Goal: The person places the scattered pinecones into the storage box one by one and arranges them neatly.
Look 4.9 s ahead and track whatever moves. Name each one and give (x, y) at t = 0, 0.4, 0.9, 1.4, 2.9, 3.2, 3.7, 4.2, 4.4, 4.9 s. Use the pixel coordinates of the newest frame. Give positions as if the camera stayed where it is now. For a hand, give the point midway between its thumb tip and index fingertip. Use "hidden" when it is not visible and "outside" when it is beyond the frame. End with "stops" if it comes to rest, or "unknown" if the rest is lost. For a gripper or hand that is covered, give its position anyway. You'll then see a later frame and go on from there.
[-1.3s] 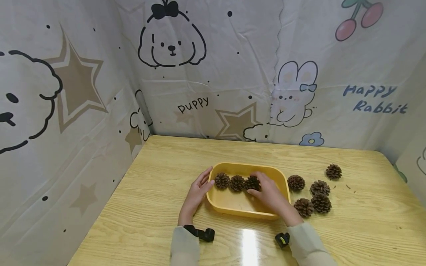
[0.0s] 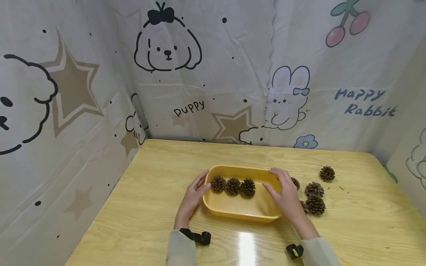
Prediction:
brown pinecone: (315, 206) (315, 206) (315, 206) (317, 205) (307, 190) (297, 188) (282, 186) (268, 186) (266, 186) (265, 187)
right hand: (264, 176) (289, 181) (309, 191) (312, 200) (305, 188) (298, 186) (281, 183) (266, 183) (263, 182) (261, 184)

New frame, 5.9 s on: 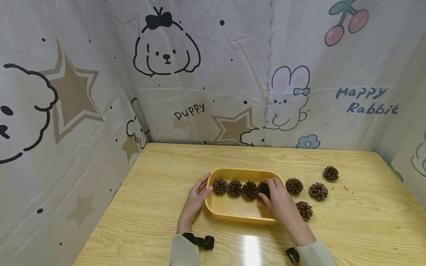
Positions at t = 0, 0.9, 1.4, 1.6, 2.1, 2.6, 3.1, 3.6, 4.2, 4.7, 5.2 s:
brown pinecone: (304, 211) (304, 211) (304, 211) (304, 211) (302, 210) (303, 210) (304, 207) (303, 203) (298, 200) (283, 198) (266, 196)
right hand: (260, 185) (290, 188) (303, 194) (303, 197) (299, 204) (299, 206) (301, 203) (301, 201) (298, 199) (283, 197) (268, 196)

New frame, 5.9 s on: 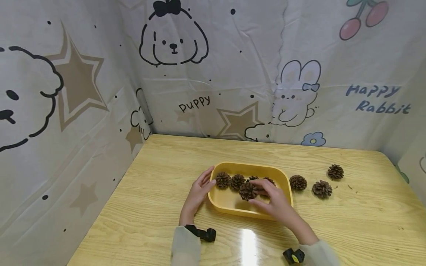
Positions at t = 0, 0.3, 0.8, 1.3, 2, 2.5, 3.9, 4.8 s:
brown pinecone: (248, 191) (241, 193) (232, 194) (226, 195) (224, 197) stops
right hand: (249, 190) (240, 191) (230, 191) (223, 193) (222, 195) (223, 195) (278, 182) (316, 179)

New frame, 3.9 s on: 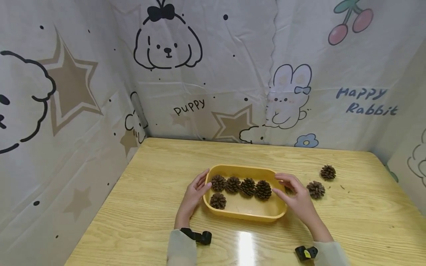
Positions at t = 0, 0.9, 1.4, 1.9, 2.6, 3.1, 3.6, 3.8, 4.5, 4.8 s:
grayish-brown pinecone: (315, 190) (315, 190) (315, 190) (316, 190) (316, 185) (309, 182) (294, 183) (289, 184) (266, 190) (261, 191)
right hand: (272, 183) (309, 179) (314, 180) (312, 184) (312, 180) (306, 180) (293, 182) (288, 182) (265, 188) (259, 189)

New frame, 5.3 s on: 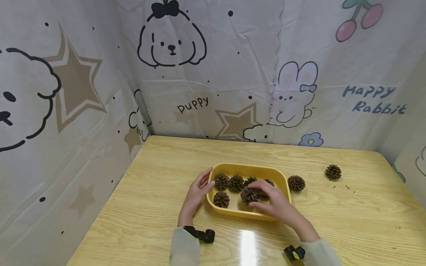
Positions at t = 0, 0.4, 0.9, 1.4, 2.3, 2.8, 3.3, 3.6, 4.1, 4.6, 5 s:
grayish-brown pinecone: (250, 195) (245, 198) (240, 200) (237, 200) stops
right hand: (248, 194) (241, 197) (235, 199) (233, 199) (240, 195) (254, 186) (279, 178) (290, 175) (294, 177) stops

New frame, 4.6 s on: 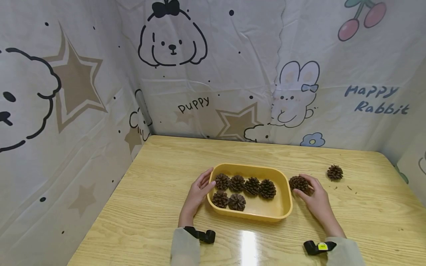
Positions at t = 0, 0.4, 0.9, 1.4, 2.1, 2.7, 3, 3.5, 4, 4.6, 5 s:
brown pinecone: (299, 184) (300, 182) (301, 179) (292, 179) (271, 190) (260, 197) (259, 199) (256, 202) stops
right hand: (294, 180) (296, 178) (297, 175) (289, 178) (270, 187) (256, 195) (254, 198) (251, 200) stops

